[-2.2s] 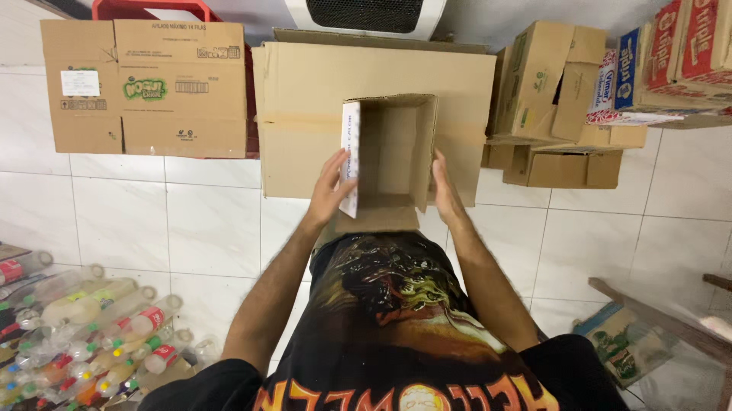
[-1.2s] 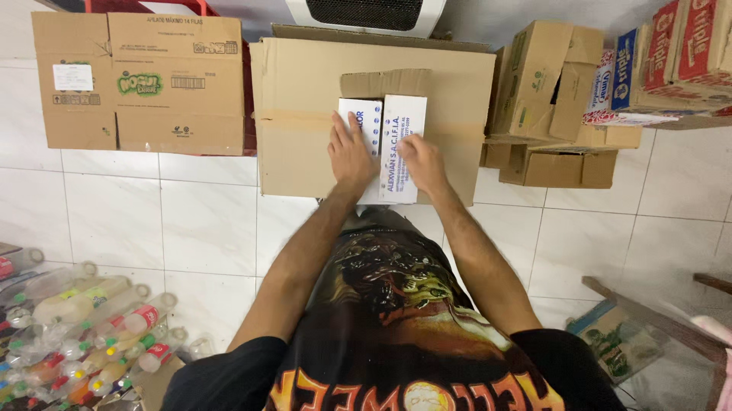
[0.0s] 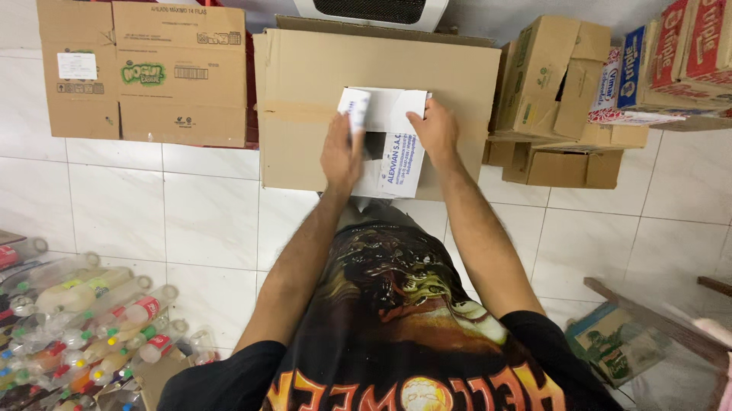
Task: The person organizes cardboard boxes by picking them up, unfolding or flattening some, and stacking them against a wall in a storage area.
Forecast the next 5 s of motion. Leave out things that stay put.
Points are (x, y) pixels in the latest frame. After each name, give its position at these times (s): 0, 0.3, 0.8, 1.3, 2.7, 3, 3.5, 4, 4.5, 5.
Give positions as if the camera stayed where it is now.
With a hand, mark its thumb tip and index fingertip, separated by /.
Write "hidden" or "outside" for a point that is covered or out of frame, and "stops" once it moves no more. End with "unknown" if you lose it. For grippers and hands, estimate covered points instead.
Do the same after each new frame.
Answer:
white Guaymallen cardboard box: (383, 140) (386, 143) (395, 143) (491, 138) (573, 56) (581, 57) stops
brown Mogul cardboard box: (144, 74) (144, 74) (144, 74) (144, 74) (144, 74) (144, 74) (144, 74) (144, 74) (144, 74) (176, 71)
left hand: (362, 127)/(348, 112) (370, 170)/(336, 138) (370, 180)/(356, 157) (446, 183)/(435, 156) (545, 99)/(518, 88) (543, 108)/(520, 100) (430, 168)/(423, 160) (284, 241)/(288, 232) (249, 246)/(254, 243) (173, 211)/(143, 198)
right hand: (408, 115)/(420, 114) (419, 153)/(444, 141) (417, 184)/(436, 179) (512, 207)/(526, 198) (622, 98)/(627, 97) (569, 151)/(566, 149) (455, 162)/(454, 155) (301, 207)/(301, 198) (243, 139)/(256, 137) (204, 108)/(215, 110)

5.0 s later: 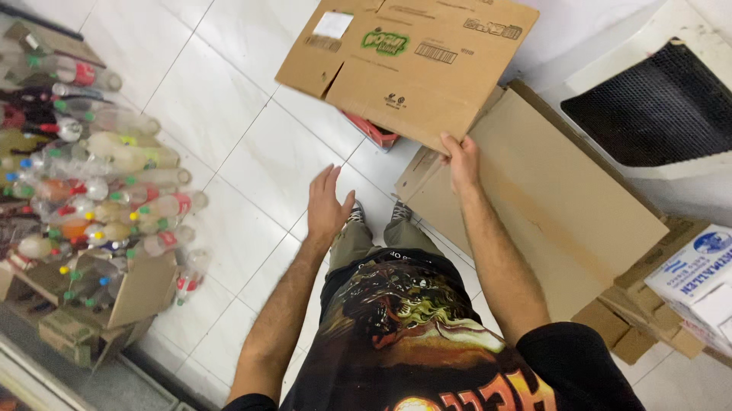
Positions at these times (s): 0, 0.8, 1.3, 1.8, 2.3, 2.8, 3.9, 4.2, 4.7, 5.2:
brown Mogul cardboard box: (403, 63) (569, 266) (556, 261) (572, 240) (597, 250) (615, 253) (569, 224) (561, 222) (548, 213) (558, 223)
left hand: (350, 193)/(338, 168) (481, 257)/(482, 249) (560, 288)/(558, 272) (576, 220)/(567, 211) (523, 244)/(511, 245) (555, 370)/(558, 310) (565, 209)/(564, 184) (540, 193)/(539, 174) (513, 175)/(508, 160) (546, 254)/(540, 181)
right hand: (442, 133)/(444, 137) (531, 280)/(586, 269) (580, 284)/(604, 276) (658, 287)/(679, 268) outside (730, 233)/(725, 215) (673, 213)/(661, 213) (654, 225)/(659, 210) (644, 224)/(638, 224) (644, 234)/(625, 231)

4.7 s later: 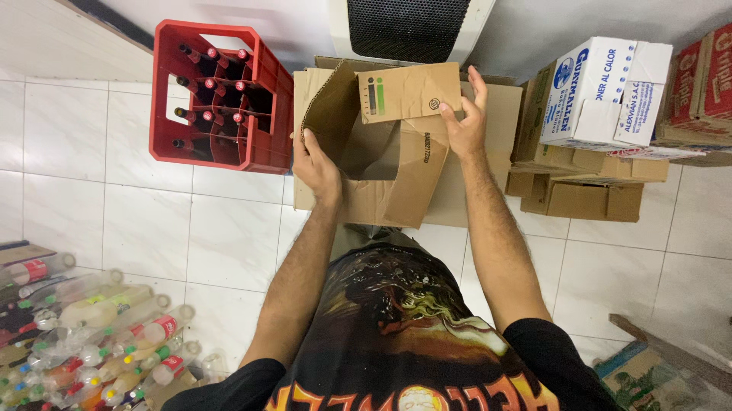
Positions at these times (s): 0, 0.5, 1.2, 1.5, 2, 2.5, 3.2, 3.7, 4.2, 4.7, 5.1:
brown Mogul cardboard box: (387, 143) (400, 145) (419, 142) (403, 147) (404, 150) (408, 149) (405, 156) (406, 155) (406, 160) (477, 191) (649, 262)
left hand: (305, 134)/(300, 125) (386, 177)/(343, 123) (360, 175)/(360, 149) (410, 232)/(393, 178) (403, 183)/(378, 142) (394, 176)/(379, 141) (349, 153)/(347, 141) (398, 182)/(383, 159) (379, 214)/(357, 187) (423, 243)/(413, 206) (570, 302)/(559, 252)
right hand: (443, 102)/(447, 104) (440, 109)/(452, 115) (481, 167)/(478, 143) (432, 186)/(454, 159) (431, 186)/(448, 168) (440, 110)/(432, 123) (446, 110)/(453, 108) (435, 126)/(451, 138) (409, 221)/(430, 215) (463, 264)/(485, 250) (618, 336)/(628, 322)

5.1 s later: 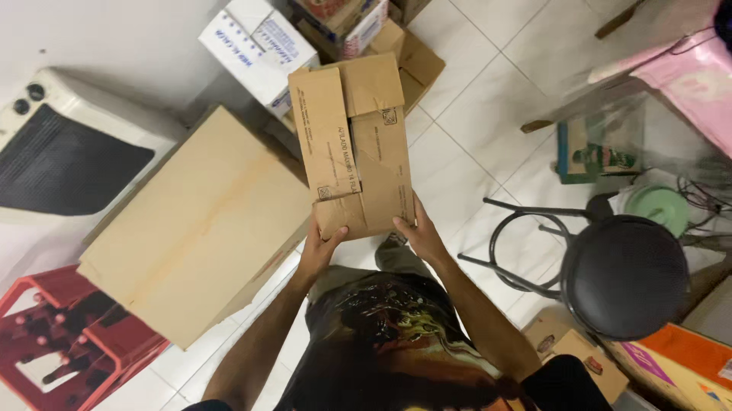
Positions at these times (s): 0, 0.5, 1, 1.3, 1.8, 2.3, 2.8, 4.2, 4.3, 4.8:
white Guaymallen cardboard box: (258, 50) (258, 50) (258, 50) (258, 50) (258, 50) (258, 50) (258, 50) (258, 50) (258, 50) (284, 46)
brown Mogul cardboard box: (352, 146) (435, 44) outside outside outside outside outside stops
left hand: (349, 225)/(320, 196) (461, 99)/(414, 73) outside outside outside outside outside (293, 109)/(278, 130) (283, 104)/(267, 125) (310, 91)/(294, 95)
right hand: (390, 213)/(407, 186) (497, 108)/(512, 84) outside outside outside outside outside (354, 60)/(343, 52) (337, 57)/(329, 46) (315, 63)/(334, 40)

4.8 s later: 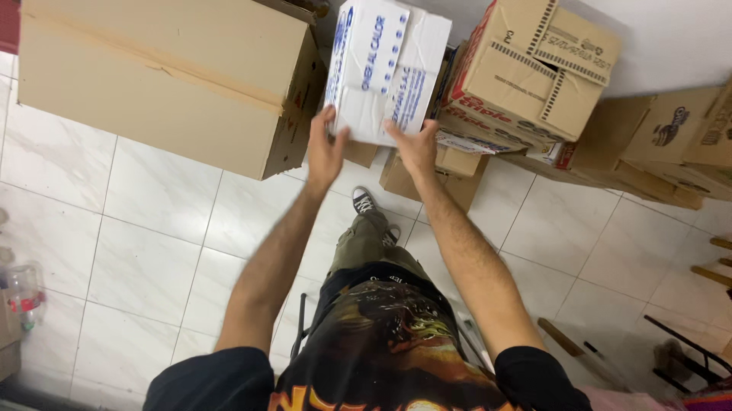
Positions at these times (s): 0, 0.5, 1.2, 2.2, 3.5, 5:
white Guaymallen cardboard box: (387, 74) (343, 154) (179, 157) (117, 144) (62, 81) outside
left hand: (346, 127)/(335, 111) (337, 227)/(298, 206) (188, 179)/(113, 153) (9, 91)/(99, 88) outside outside
right hand: (376, 122)/(418, 123) (374, 218)/(402, 173) (256, 191)/(261, 173) (211, 234)/(202, 224) (154, 61)/(165, 51) outside

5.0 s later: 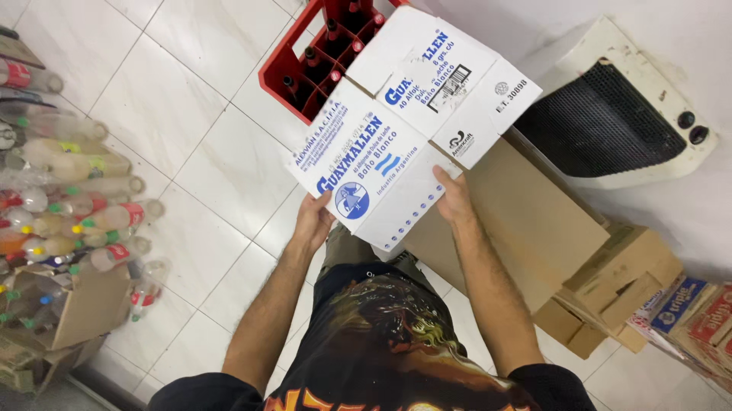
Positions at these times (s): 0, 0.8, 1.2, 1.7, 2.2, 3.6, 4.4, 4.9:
white Guaymallen cardboard box: (403, 128) (337, 72) stops
worn brown cardboard box with green print: (627, 274) (627, 274) (627, 274) (627, 274) (627, 274) (691, 347) outside (460, 389)
left hand: (330, 188)/(332, 180) (296, 122)/(280, 127) (377, 203)/(373, 197) (492, 310)/(488, 301) (595, 316)/(586, 298) (651, 390)/(631, 338) (519, 386)/(528, 379) outside/(501, 375)
right hand: (431, 163)/(439, 146) (382, 130)/(390, 118) (437, 203)/(443, 187) (549, 357)/(555, 342) (602, 344)/(610, 336) (643, 407)/(629, 398) outside outside

